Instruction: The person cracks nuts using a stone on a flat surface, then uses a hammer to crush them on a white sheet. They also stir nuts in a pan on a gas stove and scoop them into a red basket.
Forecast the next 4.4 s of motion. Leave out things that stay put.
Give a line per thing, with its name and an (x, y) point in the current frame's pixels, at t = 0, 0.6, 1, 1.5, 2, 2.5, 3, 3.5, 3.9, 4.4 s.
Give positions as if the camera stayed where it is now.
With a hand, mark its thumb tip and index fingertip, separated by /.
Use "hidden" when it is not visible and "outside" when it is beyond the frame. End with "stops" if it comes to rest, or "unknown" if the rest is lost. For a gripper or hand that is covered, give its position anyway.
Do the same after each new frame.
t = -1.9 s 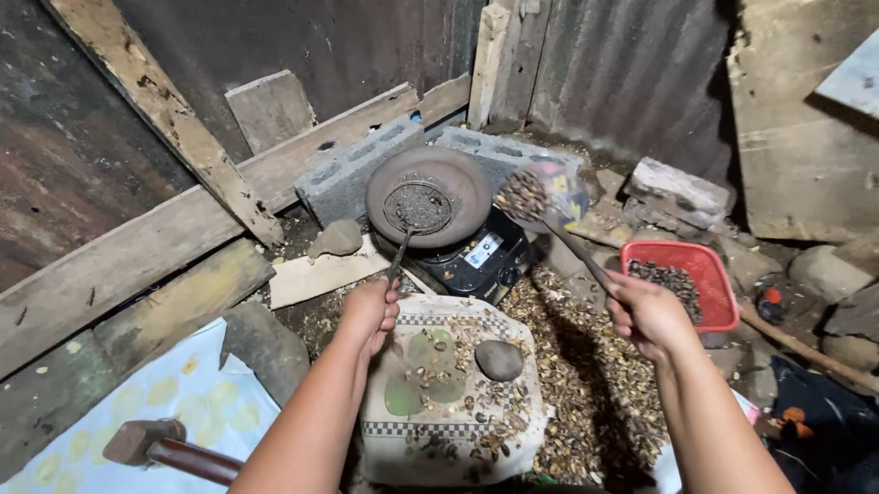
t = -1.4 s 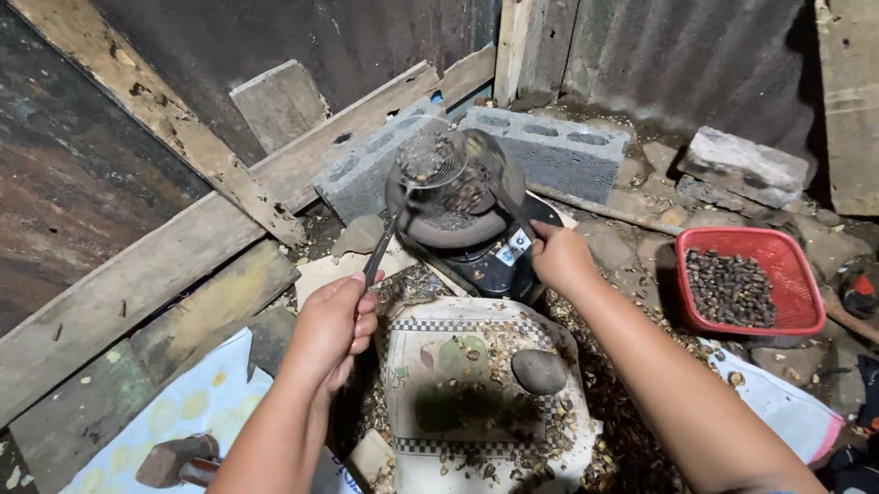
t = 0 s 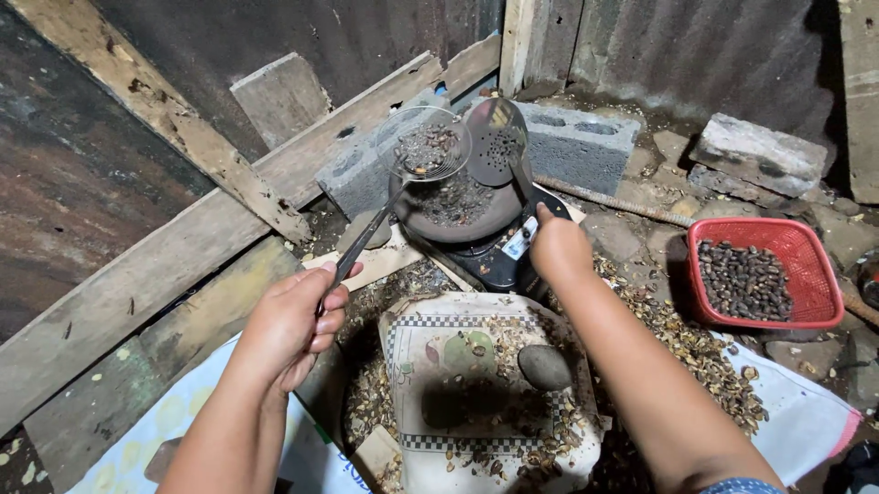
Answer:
wire spider strainer with long handle: (402, 187) (470, 233) (476, 238) (495, 210) (498, 211) (498, 211) (498, 211) (498, 211) (518, 219) (471, 205)
perforated metal skimmer with wooden handle: (512, 167) (748, 314) (751, 289) stops
smooth round grey stone: (545, 366) (545, 366) (545, 366) (545, 366) (545, 366) (537, 359) (503, 390) (498, 399) (506, 400) (472, 380)
left hand: (328, 262)/(351, 273) (451, 308)/(465, 309) (490, 348)/(500, 358) (432, 371)/(433, 362) (441, 377)/(436, 366) (538, 429)/(550, 415) (511, 430)/(491, 379) (515, 413)/(486, 366) (528, 418)/(498, 381) (510, 419)/(496, 374)
right hand: (540, 233)/(537, 210) (735, 367)/(774, 346) (480, 303)/(488, 298) (570, 277)/(564, 260) (576, 264)/(572, 246) (548, 375)/(534, 333) (504, 373)/(500, 356) (562, 429)/(558, 425) (592, 241)/(604, 244) (506, 204)/(512, 208)

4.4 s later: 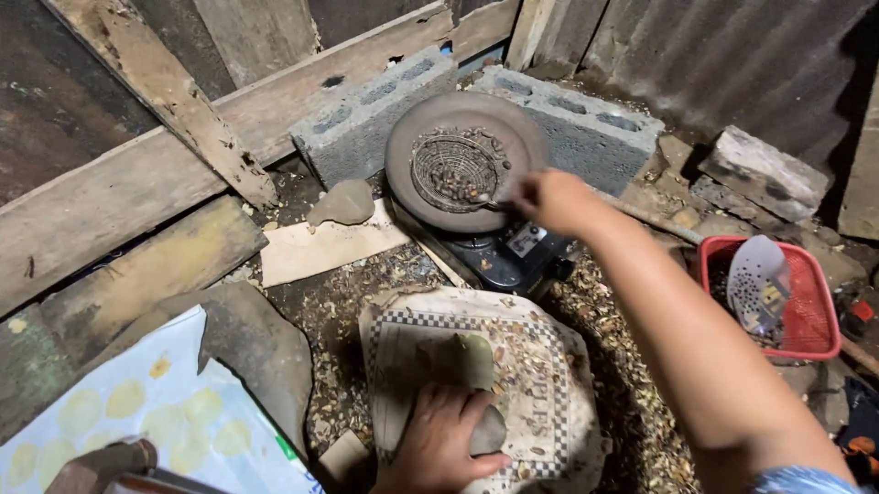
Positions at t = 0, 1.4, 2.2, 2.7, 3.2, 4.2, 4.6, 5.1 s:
wire spider strainer with long handle: (494, 204) (501, 306) stops
smooth round grey stone: (482, 429) (485, 469) (529, 440) (527, 433) (509, 439) (492, 454) (477, 459) (488, 412)
left hand: (504, 459)/(491, 403) (464, 378)/(465, 384) (507, 432)/(499, 421) (488, 425)/(486, 418) (486, 422)/(483, 415) (479, 433)/(472, 423) (469, 429)/(466, 412) (465, 417)/(460, 409)
right hand: (524, 205)/(528, 210) outside/(482, 442) (537, 440)/(533, 391) (529, 427)/(534, 392) (519, 433)/(514, 394) (515, 457)/(505, 415) (498, 446)/(496, 395) (497, 417)/(500, 379)

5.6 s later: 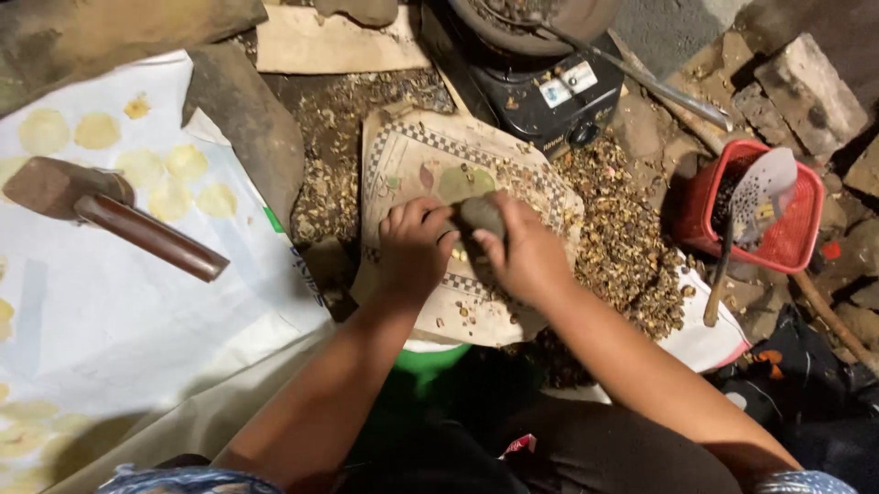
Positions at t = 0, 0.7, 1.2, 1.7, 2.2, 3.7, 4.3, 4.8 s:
smooth round grey stone: (481, 217) (479, 218) (474, 213) (471, 217) (462, 202) (440, 202) (477, 176) (518, 171)
left hand: (454, 229)/(450, 210) (452, 232)/(448, 219) (434, 229)/(436, 218) (446, 230)/(441, 215) (425, 221)/(425, 211) (433, 237)/(410, 195) (434, 234)/(409, 191) (421, 231)/(405, 189)
right hand: (480, 232)/(490, 195) (482, 239)/(489, 205) (469, 225)/(481, 196) (474, 237)/(479, 198) (462, 229)/(473, 201) (445, 218)/(446, 183) (476, 198)/(470, 163) (483, 240)/(487, 234)

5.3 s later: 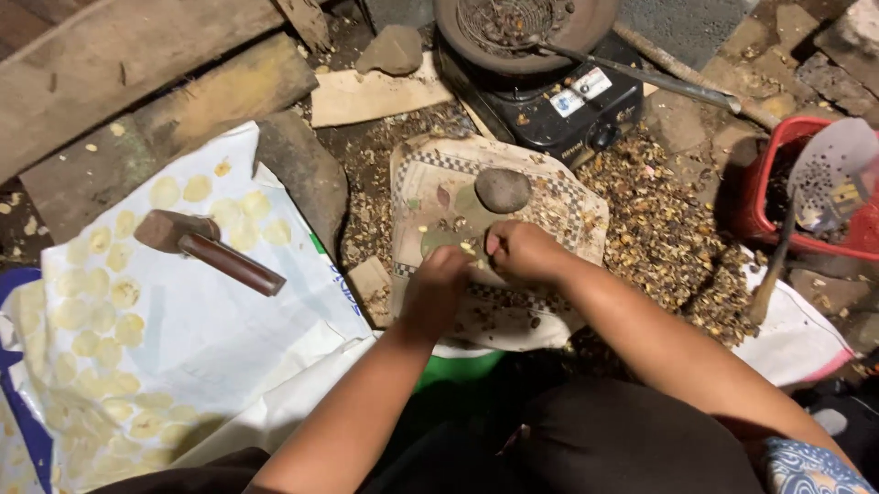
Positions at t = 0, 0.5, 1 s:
left hand: (473, 270)/(472, 262) (443, 264)/(441, 252) (442, 249)/(450, 261)
right hand: (491, 256)/(492, 253) (484, 271)/(479, 264) (475, 234)/(485, 247)

